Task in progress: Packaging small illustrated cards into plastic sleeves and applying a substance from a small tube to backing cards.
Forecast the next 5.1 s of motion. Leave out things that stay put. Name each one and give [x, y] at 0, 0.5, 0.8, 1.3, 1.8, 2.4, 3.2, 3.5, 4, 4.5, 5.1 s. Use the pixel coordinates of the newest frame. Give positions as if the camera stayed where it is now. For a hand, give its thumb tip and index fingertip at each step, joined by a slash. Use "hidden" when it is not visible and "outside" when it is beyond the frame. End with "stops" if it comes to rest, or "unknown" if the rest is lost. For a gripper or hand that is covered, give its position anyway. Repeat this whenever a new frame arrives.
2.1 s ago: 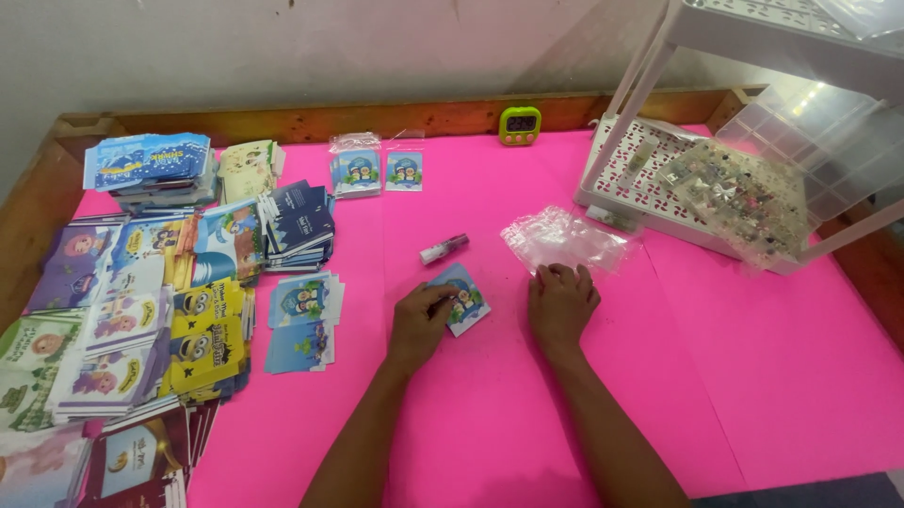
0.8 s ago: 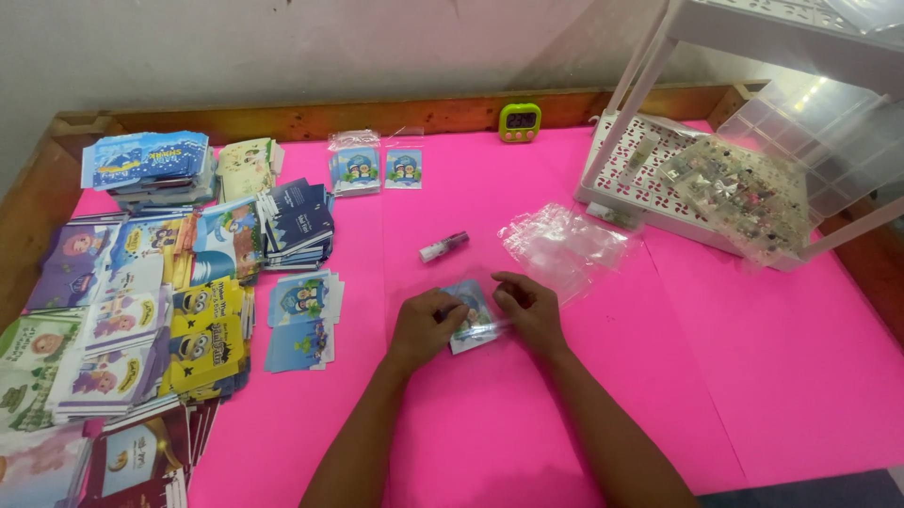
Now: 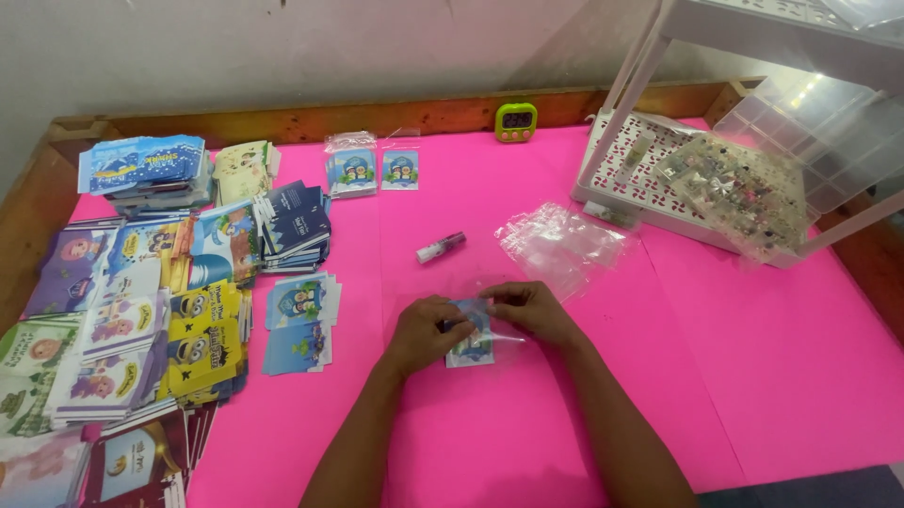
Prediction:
folded blue illustrated card: [469, 334] [466, 316] [444, 265] [461, 284] [457, 287] [465, 293] [473, 299] [480, 306] [480, 314] [479, 318] [485, 321]
left hand: [471, 326]/[463, 331] [469, 311]/[466, 307] [434, 293]/[434, 257] [442, 299]/[451, 278] [437, 298]/[450, 282] [437, 291]/[442, 269] [448, 300]/[449, 275] [456, 304]/[454, 284] [460, 303]/[453, 288] [454, 301]/[452, 292] [459, 304]/[460, 296]
right hand: [487, 314]/[480, 298] [487, 314]/[483, 289] [490, 309]/[487, 286] [487, 301]/[483, 289] [492, 296]/[484, 293] [493, 295]/[488, 291] [481, 312]/[480, 282] [484, 308]/[483, 280] [478, 317]/[476, 289] stops

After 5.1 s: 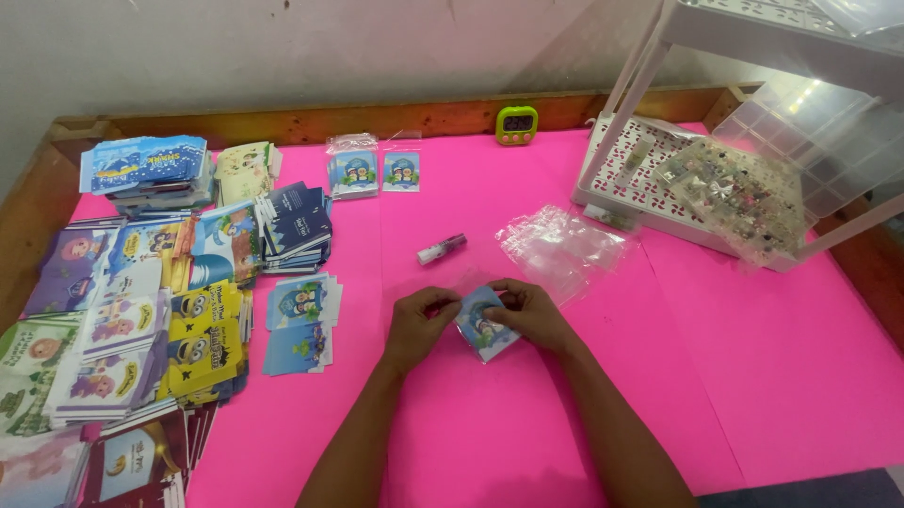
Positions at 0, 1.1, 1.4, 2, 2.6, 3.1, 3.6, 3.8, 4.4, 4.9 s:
folded blue illustrated card: [486, 323] [486, 318] [487, 317] [487, 319] [480, 325] [478, 332] [471, 296] [424, 262] [403, 172] [400, 169]
clear plastic sleeve: [483, 319] [482, 314] [482, 313] [483, 315] [477, 320] [475, 325] [471, 292] [424, 256] [403, 163] [400, 162]
left hand: [460, 306]/[461, 298] [459, 307]/[462, 290] [460, 307]/[463, 287] [463, 310]/[467, 288] [452, 305]/[461, 292] [456, 307]/[459, 283] [455, 305]/[450, 277] [410, 276]/[409, 272] [389, 183]/[381, 171] [386, 179]/[380, 152]
right hand: [481, 317]/[477, 291] [483, 312]/[479, 294] [483, 310]/[479, 294] [484, 310]/[480, 295] [485, 311]/[480, 296] [488, 310]/[483, 298] [495, 294]/[499, 271] [489, 296]/[489, 284] stops

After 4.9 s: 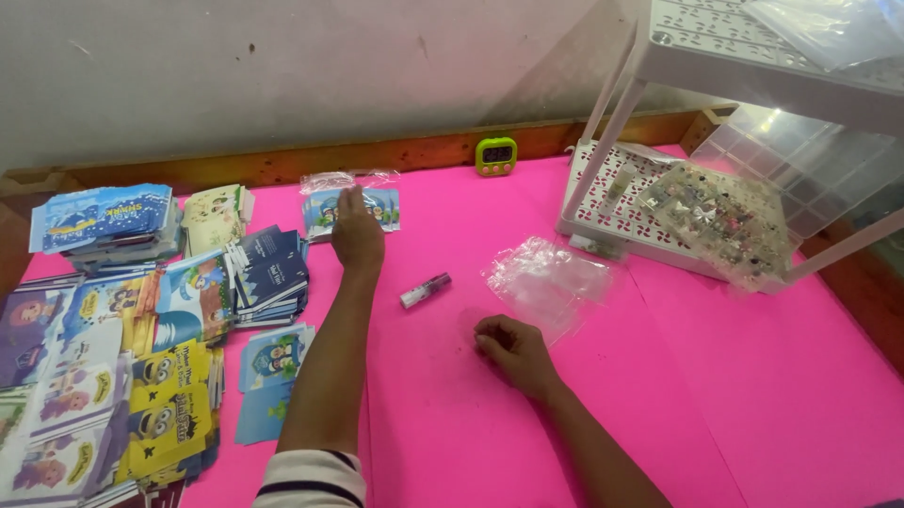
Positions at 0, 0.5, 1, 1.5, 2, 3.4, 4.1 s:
blue illustrated card with white back and flaps: [268, 384] [268, 384] [268, 384] [268, 384] [271, 383] [451, 385] [449, 391]
left hand: [365, 219]/[357, 191] [414, 244]/[400, 228] [384, 249]/[385, 238] [325, 348]/[310, 335] [326, 346]/[307, 344] [434, 359]/[426, 331] [421, 305]/[413, 294]

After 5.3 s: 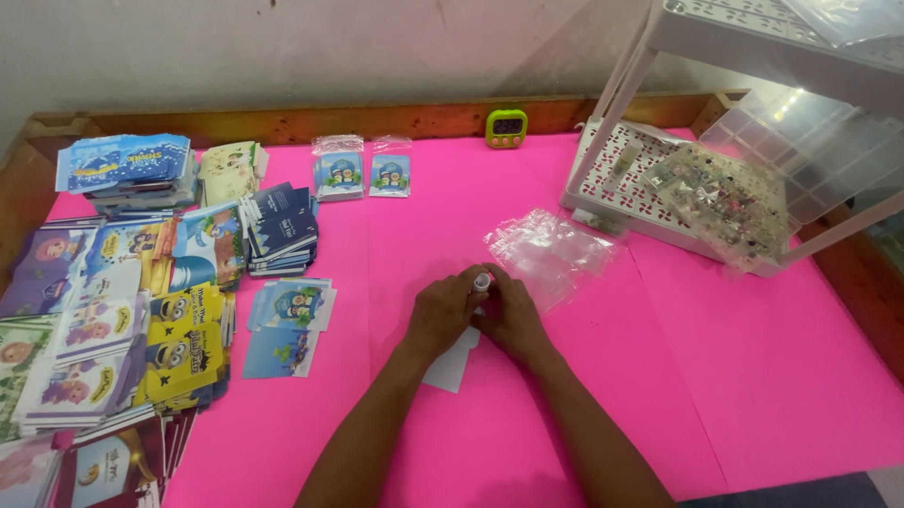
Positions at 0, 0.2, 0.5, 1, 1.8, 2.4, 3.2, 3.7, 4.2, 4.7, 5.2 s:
small purple and white glue stick: [482, 285] [482, 283] [473, 276] [456, 267] [408, 266] [421, 270] [421, 293] [394, 289] [375, 267] [371, 257] [403, 273]
left hand: [488, 294]/[479, 268] [489, 293]/[482, 267] [477, 286]/[471, 262] [459, 278]/[453, 256] [403, 257]/[405, 243] [424, 267]/[425, 250] [423, 295]/[426, 279] [396, 294]/[380, 275] [375, 268]/[349, 248] [373, 268]/[337, 243] [408, 277]/[381, 243]
right hand: [468, 319]/[482, 264] [470, 320]/[484, 269] [470, 320]/[484, 286] [471, 319]/[475, 300] [467, 322]/[467, 308] [465, 323]/[465, 305] [466, 323]/[467, 304] [466, 323]/[468, 293] stops

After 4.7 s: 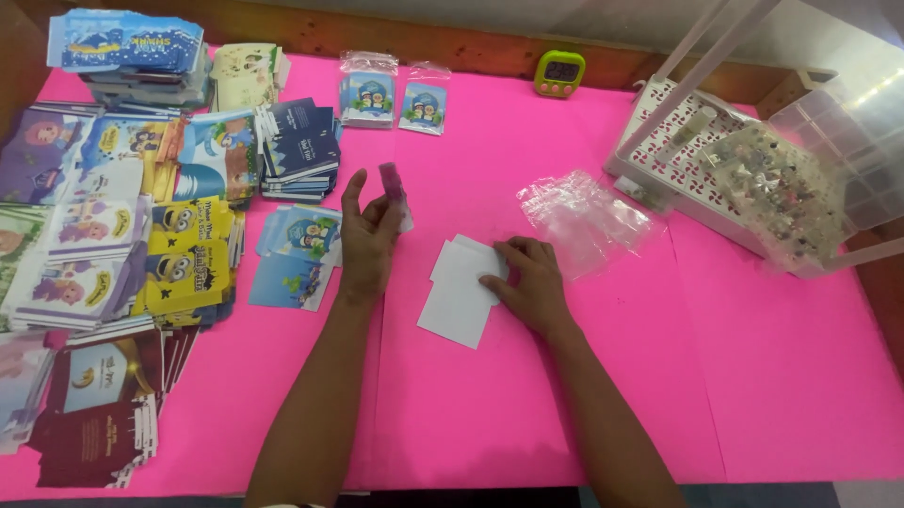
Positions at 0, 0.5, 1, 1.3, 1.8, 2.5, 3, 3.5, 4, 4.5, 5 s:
small purple and white glue stick: [395, 196] [429, 218] stops
left hand: [397, 208]/[361, 174] [434, 223]/[410, 182] [412, 246]/[394, 190] [412, 264]/[421, 259] [423, 264]/[429, 260] [433, 268]/[439, 262] [434, 261]/[445, 257] [442, 263]/[448, 267] [447, 267]/[452, 272] [447, 267]/[456, 266] [442, 270]/[454, 258]
right hand: [486, 278]/[497, 246] [488, 278]/[496, 253] [487, 279]/[497, 246] [486, 277]/[495, 245] [486, 276]/[494, 249] [489, 267]/[496, 264] [465, 294]/[487, 265] [474, 288]/[480, 258] [498, 276]/[489, 229] [496, 278]/[488, 226] [496, 277]/[483, 251]

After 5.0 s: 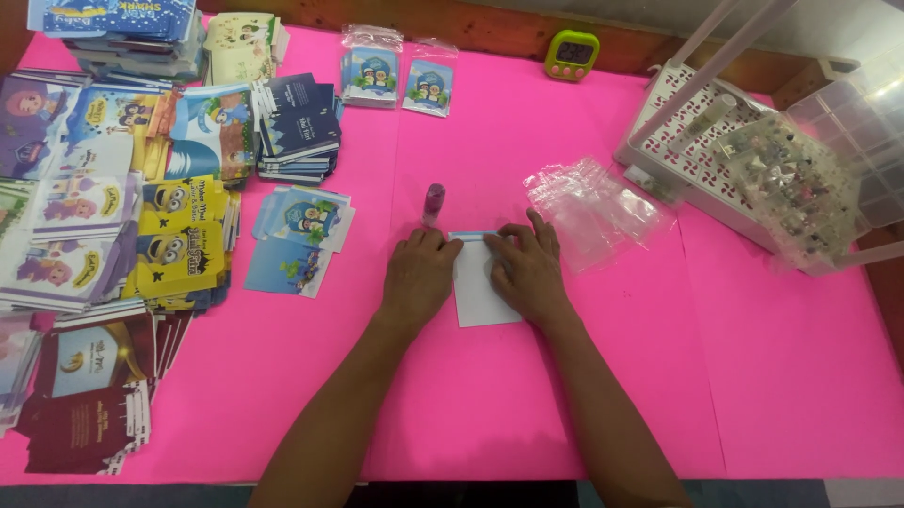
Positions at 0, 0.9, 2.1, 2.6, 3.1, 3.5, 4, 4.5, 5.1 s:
blue illustrated card with white back and flaps: [482, 279] [484, 279] [484, 280] [480, 285] [480, 286] [483, 279] [479, 270] [476, 266] [477, 261]
left hand: [444, 258]/[457, 246] [445, 256]/[459, 244] [449, 258]/[458, 250] [447, 260]/[469, 242] [446, 251]/[466, 227] [453, 250]/[468, 247] [450, 245]/[461, 252] [455, 286]/[468, 270] [471, 296]/[466, 280]
right hand: [500, 267]/[487, 239] [486, 319]/[482, 258] [501, 250]/[495, 227] [496, 255]/[495, 238] [506, 250]/[503, 236] [535, 234]/[515, 237] [505, 271]/[502, 258] [508, 272]/[503, 267] [504, 264]/[497, 263]

